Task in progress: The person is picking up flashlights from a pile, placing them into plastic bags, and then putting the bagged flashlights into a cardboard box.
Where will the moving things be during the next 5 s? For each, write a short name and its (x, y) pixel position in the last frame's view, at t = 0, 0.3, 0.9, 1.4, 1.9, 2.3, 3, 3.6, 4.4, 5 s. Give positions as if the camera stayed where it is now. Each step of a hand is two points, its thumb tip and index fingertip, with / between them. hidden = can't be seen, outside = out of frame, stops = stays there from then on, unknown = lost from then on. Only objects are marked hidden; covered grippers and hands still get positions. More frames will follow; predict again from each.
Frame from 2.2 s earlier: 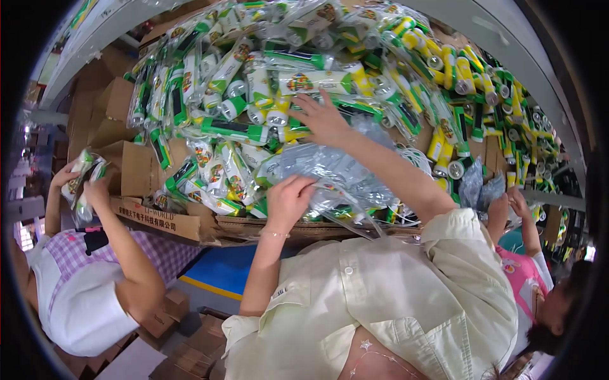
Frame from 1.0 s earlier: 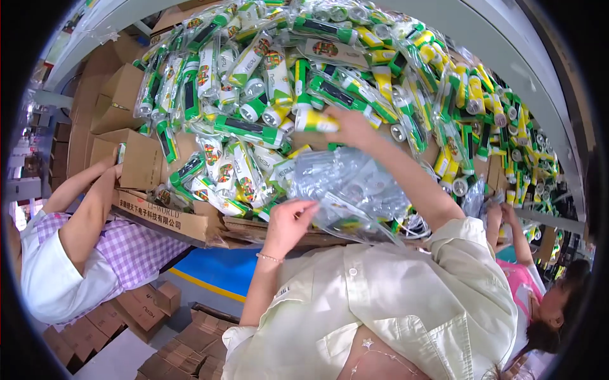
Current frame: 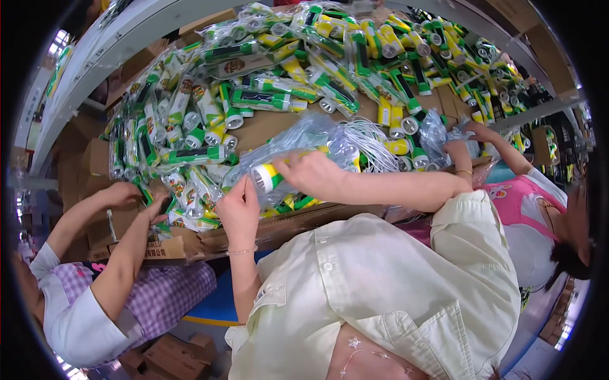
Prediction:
yellow and green flashlight: (282, 171) (290, 175) (294, 167) (289, 177) (286, 170) (278, 171) (144, 152) (151, 162) stops
clear printed plastic bag: (290, 179) (297, 176) (298, 164) (291, 175) (288, 173) (278, 173) (140, 149) (150, 159) stops
white cable: hidden hidden (362, 116) (255, 181) (274, 164) hidden hidden hidden hidden hidden
clear printed plastic bag: hidden hidden hidden hidden hidden hidden (296, 166) (291, 185) (290, 176) (295, 177)
left hand: (250, 181)/(250, 174) (257, 178)/(256, 173) (257, 176)/(259, 177) (260, 178)/(262, 181) (258, 187)/(259, 179) (248, 186)/(251, 185) (116, 152)/(106, 156) (288, 169)/(283, 164) (283, 188)/(278, 188) (254, 197)/(252, 197)
right hand: (296, 176)/(280, 160) (303, 167)/(295, 158) (379, 111)/(380, 107) (280, 166)/(274, 161) (298, 154)/(299, 151) (257, 182)/(256, 175) (296, 149)/(288, 142) (295, 166)/(290, 162) (317, 179)/(306, 180) (248, 111)/(243, 110)

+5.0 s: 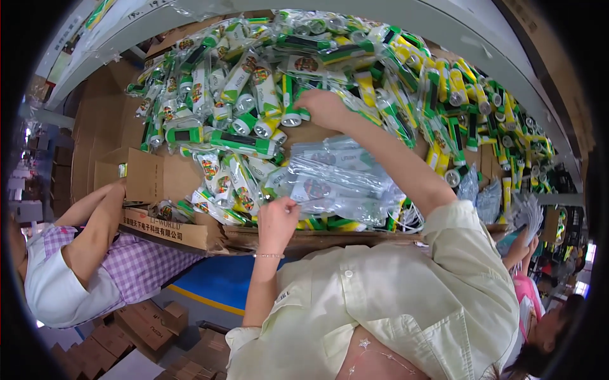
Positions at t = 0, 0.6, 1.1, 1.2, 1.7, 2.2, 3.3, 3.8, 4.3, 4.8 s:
yellow and green flashlight: (288, 100) (320, 128) (315, 209) (323, 200) (349, 195) (391, 171) (335, 212) (341, 187) stops
clear printed plastic bag: (341, 198) (332, 198) (305, 168) (302, 164) (309, 172) (313, 174) (346, 182) (352, 187) (344, 185) (338, 191)
white cable: hidden hidden hidden hidden hidden hidden hidden hidden (416, 163) (327, 177)
left hand: (295, 206)/(291, 204) (294, 196)/(283, 204) (304, 210)/(300, 208) (298, 207)/(295, 210) (319, 203)/(309, 227) (315, 200)/(306, 221) (317, 190)/(309, 189) (316, 186)/(309, 184) (302, 183)/(297, 189) (299, 181)/(296, 189)
right hand: (308, 113)/(302, 109) (317, 147)/(318, 125) (333, 211)/(320, 193) (336, 206)/(329, 187) (340, 205)/(351, 182) (371, 180)/(377, 157) (346, 217)/(344, 191) (345, 197)/(345, 186) (428, 167)/(429, 163) (380, 190)/(378, 184)

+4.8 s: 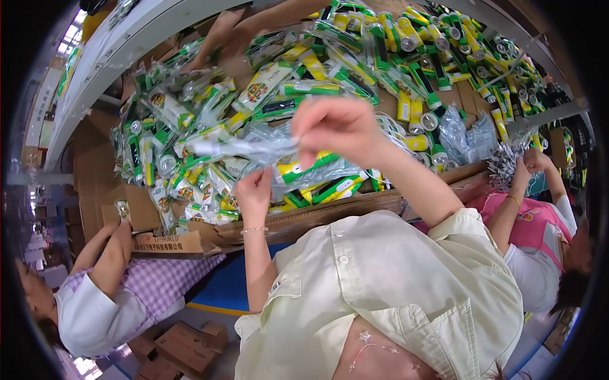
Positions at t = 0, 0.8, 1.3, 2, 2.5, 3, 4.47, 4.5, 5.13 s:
yellow and green flashlight: (306, 164) (294, 172) (304, 166) (297, 166) (257, 175) (152, 134) hidden hidden hidden
clear printed plastic bag: (308, 167) (298, 175) (304, 164) (295, 166) (260, 174) (152, 132) hidden hidden hidden
white cable: (247, 148) (198, 185) (301, 154) hidden hidden hidden hidden hidden hidden
clear printed plastic bag: hidden hidden hidden hidden hidden (285, 157) (313, 167) (308, 168) (312, 188)
left hand: (267, 168)/(269, 177) (269, 174)/(269, 175) (275, 171)/(271, 170) (273, 179)/(272, 175) (199, 188)/(201, 189) (131, 162)/(122, 165) (293, 187)/(290, 182) (293, 186)/(290, 181) (301, 182)/(297, 177)
right hand: (306, 144)/(302, 139) (242, 159)/(236, 158) (325, 149)/(322, 148) (280, 170)/(274, 158) (308, 137)/(308, 133) (286, 149)/(290, 139) (321, 135)/(310, 124) (317, 144)/(308, 133) (312, 179)/(308, 177)

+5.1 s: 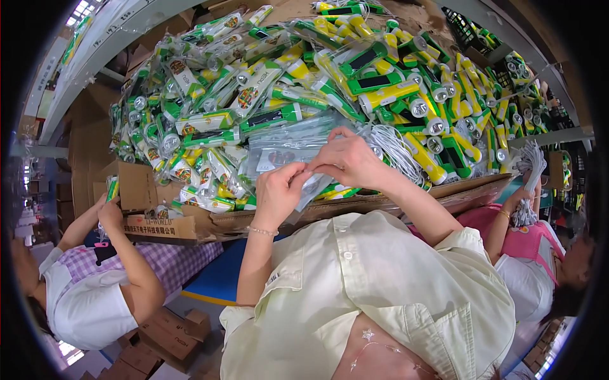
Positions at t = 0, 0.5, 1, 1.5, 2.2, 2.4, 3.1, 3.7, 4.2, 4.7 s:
yellow and green flashlight: (300, 71) (300, 71) (300, 71) (301, 72) (337, 79) (313, 148) (338, 145) (303, 146) (308, 126) (309, 125)
clear printed plastic bag: (316, 180) (311, 177) (302, 179) (297, 187) (314, 161) (310, 171) (334, 154) (305, 145) (303, 130) (306, 130)
left hand: (306, 173)/(302, 167) (279, 178)/(276, 174) (263, 176)/(260, 177) (243, 173)/(243, 168) (270, 152)/(266, 161) (275, 150)/(273, 161) (290, 157)/(286, 151) (279, 164)/(277, 154) (290, 154)/(276, 154) (277, 145)/(269, 141)
right hand: (318, 171)/(315, 169) (332, 168)/(329, 168) (337, 162)/(326, 159) (300, 86)/(310, 84) (330, 96)/(333, 74) (323, 161)/(313, 132) (322, 162)/(318, 158) (313, 153)/(309, 141) (309, 168)/(303, 161) (398, 138)/(401, 136)

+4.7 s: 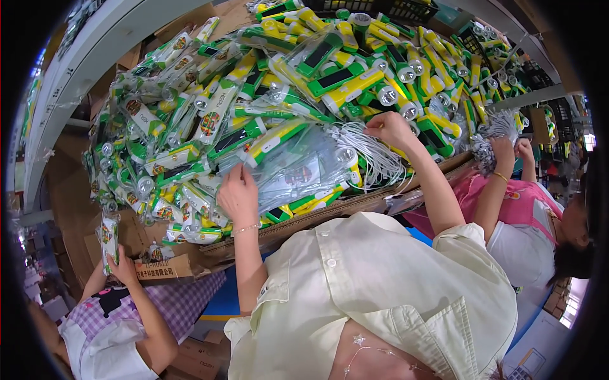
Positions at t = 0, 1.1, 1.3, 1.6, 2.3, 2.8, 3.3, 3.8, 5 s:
yellow and green flashlight: (274, 141) (246, 183) (257, 173) (263, 169) (263, 161) (260, 152) (258, 149) (251, 159) (252, 157)
clear printed plastic bag: (274, 142) (248, 180) (256, 173) (264, 169) (263, 162) (260, 154) (258, 151) (252, 157) (254, 156)
white cable: (358, 132) (238, 174) (250, 162) (254, 167) (256, 147) (251, 135) (245, 121) (255, 138) (264, 138)
left hand: (248, 167)/(239, 164) (229, 198)/(224, 197) (237, 186)/(232, 188) (238, 183)/(235, 187) (244, 182)/(239, 179) (224, 188)/(221, 183) (229, 185)/(227, 186) (223, 190)/(221, 190) (224, 186)/(223, 187)
right hand: (370, 131)/(372, 127) (260, 162)/(259, 162) (280, 152)/(285, 150) (274, 154)/(281, 145) (280, 144)/(288, 137) (233, 181)/(227, 164) (238, 177)/(238, 173) (264, 122)/(260, 118) (294, 131)/(292, 127)

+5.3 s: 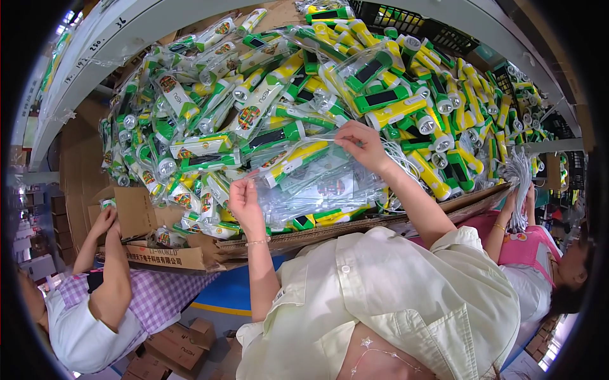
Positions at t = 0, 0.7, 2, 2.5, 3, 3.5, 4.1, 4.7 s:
yellow and green flashlight: (295, 162) (294, 160) (279, 177) (135, 175) (145, 184) (145, 184) (145, 184) hidden
clear printed plastic bag: (297, 161) (296, 159) (282, 174) (135, 173) (145, 181) (145, 181) (145, 181) hidden
clear printed plastic bag: hidden hidden hidden (302, 170) (313, 173) (325, 184) (328, 210) (335, 191)
left hand: (251, 181)/(251, 182) (246, 177)/(246, 178) (217, 190)/(217, 192) (119, 201)/(119, 200) (293, 156)/(286, 134) (324, 175)/(321, 165) (320, 207)/(313, 202) (307, 200)/(304, 201)
right hand: (341, 141)/(340, 138) (337, 136)/(335, 133) (334, 145)/(334, 138) (312, 155)/(309, 146) (305, 158)/(305, 152) (333, 181)/(333, 178) (337, 203)/(336, 201) (356, 190)/(352, 186)

